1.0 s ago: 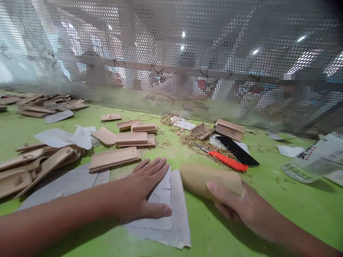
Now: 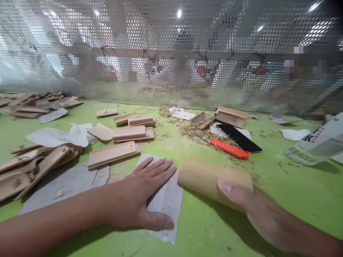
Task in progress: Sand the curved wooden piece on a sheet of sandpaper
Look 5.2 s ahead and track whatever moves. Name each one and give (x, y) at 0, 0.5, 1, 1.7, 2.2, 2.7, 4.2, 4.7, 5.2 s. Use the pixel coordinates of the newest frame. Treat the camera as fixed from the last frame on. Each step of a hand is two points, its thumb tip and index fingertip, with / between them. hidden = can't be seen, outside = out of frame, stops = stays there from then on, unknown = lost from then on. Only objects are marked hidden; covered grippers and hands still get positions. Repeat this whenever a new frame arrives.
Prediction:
curved wooden piece: (214, 183) (219, 166) (212, 175) (202, 187) (205, 187) (202, 196) (196, 182) (199, 181) (194, 185)
stacked white sandpaper sheets: (158, 196) (159, 195) (164, 196) stops
left hand: (177, 233)/(176, 168) (168, 238)/(173, 170) (166, 221)/(173, 168) (175, 226)/(175, 168) unknown
right hand: (218, 193)/(198, 178) (220, 164)/(204, 168) unknown

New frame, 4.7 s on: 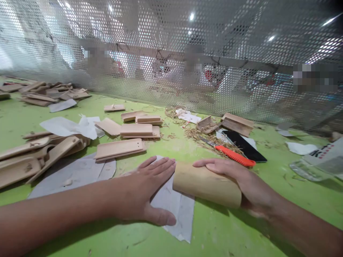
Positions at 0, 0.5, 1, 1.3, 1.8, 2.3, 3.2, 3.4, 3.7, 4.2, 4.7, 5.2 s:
curved wooden piece: (206, 184) (203, 187) (202, 187) (205, 184) (200, 183) (220, 182) (227, 208) (209, 191) (194, 178) (193, 170) (193, 176) (192, 177)
left hand: (178, 229)/(179, 168) (177, 230)/(179, 170) (177, 228)/(177, 169) (179, 229)/(182, 169) (179, 228)/(177, 166) (177, 226)/(176, 166) (179, 229)/(180, 168) (178, 227)/(179, 166) (178, 228)/(173, 164) stops
right hand: (203, 169)/(192, 176) (208, 187)/(192, 195) (206, 197)/(187, 202) (205, 172)/(192, 175) (193, 193)/(189, 162) (218, 159)/(194, 169) (216, 163)/(203, 225) unknown

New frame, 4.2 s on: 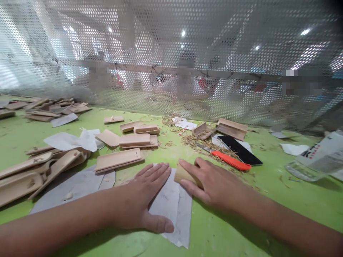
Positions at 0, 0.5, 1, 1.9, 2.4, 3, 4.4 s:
curved wooden piece: (190, 176) (190, 182) (189, 184) (190, 171) (191, 157) (189, 197) (190, 188)
stacked white sandpaper sheets: (167, 204) (167, 205) (168, 206) (165, 209) (159, 209) (160, 215) (160, 214)
left hand: (175, 235)/(170, 171) (176, 237)/(170, 171) (175, 234)/(171, 172) (180, 203)/(174, 165) (164, 161)/(161, 166) (153, 242)/(163, 164) (153, 239)/(166, 166)
right hand: (183, 185)/(179, 165) (182, 186)/(179, 166) (181, 185)/(178, 166) (187, 165)/(186, 148) (207, 169)/(186, 155) (187, 222)/(168, 194) (188, 222)/(172, 188)

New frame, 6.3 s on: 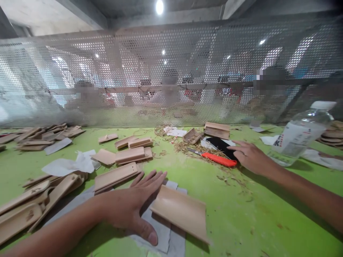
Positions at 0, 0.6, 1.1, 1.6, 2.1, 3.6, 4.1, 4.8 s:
curved wooden piece: (181, 213) (181, 213) (181, 213) (181, 213) (181, 208) (172, 193) (182, 181) (175, 198)
right hand: (227, 151)/(225, 146) (233, 144)/(232, 142) (231, 145)/(230, 143) (227, 132)/(232, 136) outside/(182, 202) (169, 210)/(169, 176) (182, 167)/(171, 197) (176, 181)/(166, 207)

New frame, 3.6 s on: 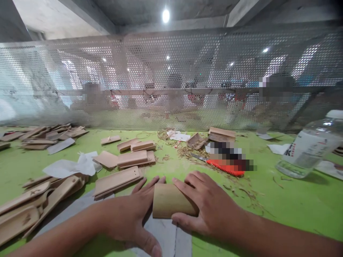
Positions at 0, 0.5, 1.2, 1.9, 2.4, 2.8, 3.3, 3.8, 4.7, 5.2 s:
curved wooden piece: (175, 202) (188, 190) (181, 209) (179, 210) (175, 213) (176, 209) (174, 218) (176, 210) (179, 200) (200, 182)
stacked white sandpaper sheets: (165, 228) (165, 227) (165, 230) (167, 228) (166, 227) (167, 228) (164, 224) (165, 211) (169, 227) (165, 220)
left hand: outside/(171, 184) outside/(173, 180) outside/(174, 190) outside/(160, 176) outside/(160, 178) outside/(161, 176) outside/(161, 176) (163, 239)/(164, 176) outside/(164, 176) (172, 254)/(164, 179)
right hand: (172, 221)/(172, 183) (188, 174)/(175, 207) (183, 190)/(170, 218) (174, 226)/(171, 194) (172, 227)/(169, 194) (172, 224)/(169, 193) (172, 232)/(168, 197) (174, 219)/(171, 192) (174, 217)/(172, 187) (191, 185)/(191, 170)

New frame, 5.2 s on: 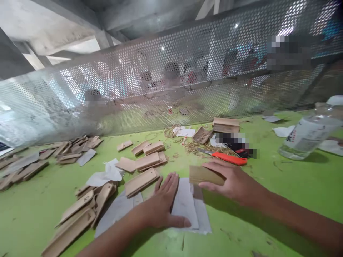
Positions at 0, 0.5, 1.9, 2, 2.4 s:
curved wooden piece: (207, 176) (270, 220) (234, 231) (235, 235) (219, 234)
stacked white sandpaper sheets: (183, 206) (187, 202) (184, 212) (185, 219) (184, 220)
left hand: (192, 227)/(178, 175) (194, 210)/(177, 179) (168, 237)/(188, 220) (166, 238)/(187, 225) (181, 234)/(181, 209)
right hand: (200, 180)/(199, 166) (286, 206)/(241, 200) (254, 237)/(215, 220) (256, 241)/(217, 228) outside/(203, 214)

